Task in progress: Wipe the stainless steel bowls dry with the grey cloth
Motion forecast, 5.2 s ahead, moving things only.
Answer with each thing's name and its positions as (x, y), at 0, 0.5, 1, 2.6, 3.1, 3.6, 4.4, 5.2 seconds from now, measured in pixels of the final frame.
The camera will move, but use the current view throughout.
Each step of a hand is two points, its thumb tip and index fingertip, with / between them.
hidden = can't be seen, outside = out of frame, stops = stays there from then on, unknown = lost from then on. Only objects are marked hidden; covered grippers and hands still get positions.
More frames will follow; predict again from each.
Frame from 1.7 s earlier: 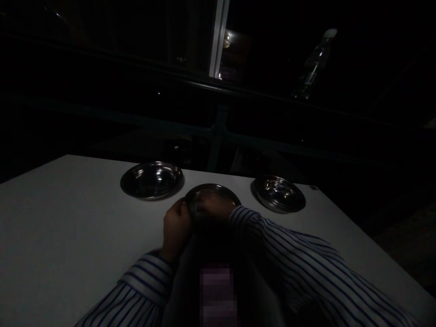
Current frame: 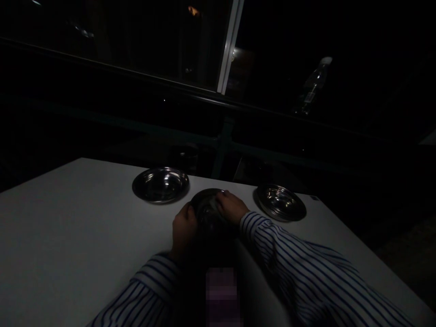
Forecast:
grey cloth: (215, 205) (198, 211) (196, 214) hidden hidden (198, 221) (198, 210) (216, 199)
right hand: (216, 206)/(214, 203) (201, 207)/(198, 204) (193, 209)/(192, 206) unknown

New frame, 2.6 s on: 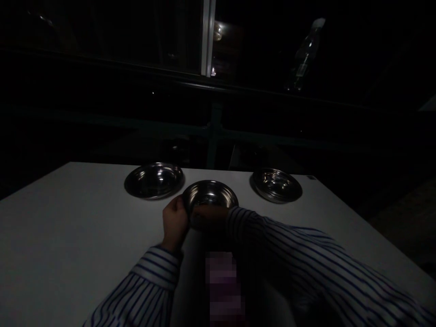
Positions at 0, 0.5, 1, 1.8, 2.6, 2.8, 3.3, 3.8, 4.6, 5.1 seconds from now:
grey cloth: hidden hidden (196, 212) (194, 201) (212, 189) (195, 194) (207, 195) (209, 218) (207, 219) (201, 219)
left hand: (182, 198)/(189, 196) (187, 197)/(193, 196) (187, 197)/(194, 196) (187, 198)/(194, 194) (190, 197)/(196, 193) (189, 197)/(193, 192) (191, 197)/(197, 193) (186, 195)/(192, 193) stops

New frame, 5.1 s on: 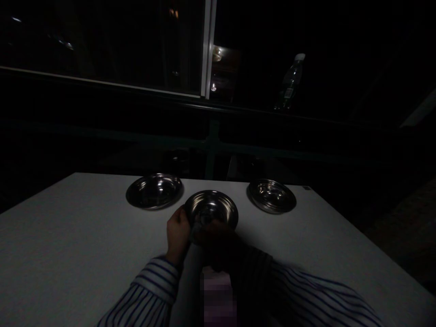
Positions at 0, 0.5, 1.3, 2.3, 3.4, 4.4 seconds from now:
grey cloth: (199, 229) (198, 232) (201, 233) (214, 234) (230, 230) hidden
right hand: (203, 238)/(196, 236) (200, 239)/(197, 242) (199, 242)/(199, 240) (212, 240)/(210, 238) (226, 242)/(221, 234) unknown

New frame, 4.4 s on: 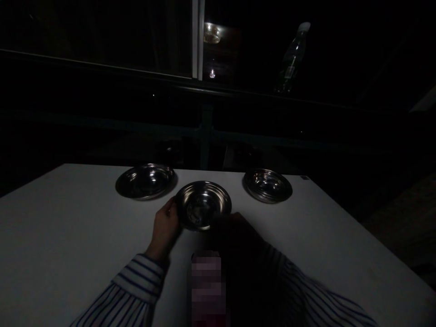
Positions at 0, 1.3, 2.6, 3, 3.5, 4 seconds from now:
grey cloth: hidden (231, 205) (230, 193) (220, 187) (206, 181) (218, 185)
left hand: (177, 203)/(180, 197) (181, 198)/(187, 195) (183, 196)/(192, 195) (182, 197)/(190, 195) (181, 195)/(190, 194) (184, 198)/(194, 195)

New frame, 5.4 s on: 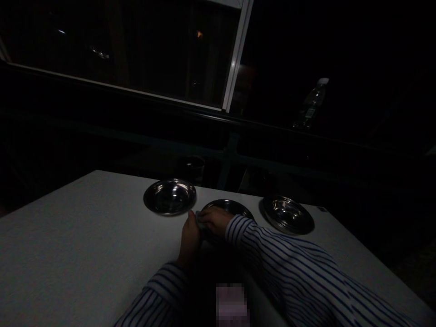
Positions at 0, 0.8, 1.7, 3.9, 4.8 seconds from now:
grey cloth: (200, 220) (235, 236) (277, 235) (272, 203) (309, 215)
left hand: (193, 208)/(206, 218) (200, 213)/(205, 214) (210, 215)/(205, 211) (274, 193)/(274, 196) (282, 206)/(271, 194)
right hand: (207, 225)/(199, 228) (241, 251)/(229, 251) (281, 216)/(271, 212) (277, 213)/(264, 204) (333, 192)/(318, 188)

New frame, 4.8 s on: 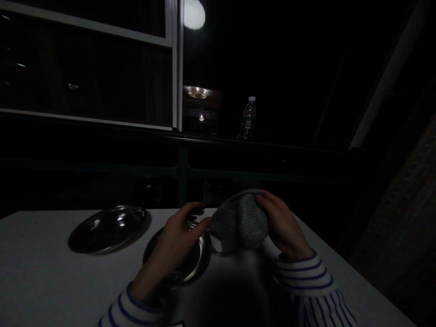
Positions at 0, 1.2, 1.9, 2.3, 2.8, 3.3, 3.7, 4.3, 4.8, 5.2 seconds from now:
grey cloth: (238, 223) (206, 228) (213, 246) (209, 225) (212, 222) (225, 234) (215, 241) (214, 245) (223, 243) (215, 233)
left hand: (211, 219)/(206, 207) (212, 214)/(213, 214) (208, 217)/(210, 219) (181, 207)/(179, 200) (174, 204)/(174, 211) (205, 233)/(203, 216) (210, 218)/(211, 234) (203, 209)/(215, 215) (210, 227)/(211, 219) (204, 219)/(205, 212)
right hand: (254, 195)/(247, 193) (219, 227)/(212, 225) (231, 211)/(228, 205) (251, 207)/(245, 199) (255, 205)/(249, 205) (257, 196)/(250, 193) (238, 217)/(229, 207) (223, 223)/(219, 216) (224, 218)/(218, 215) (225, 225)/(219, 216)

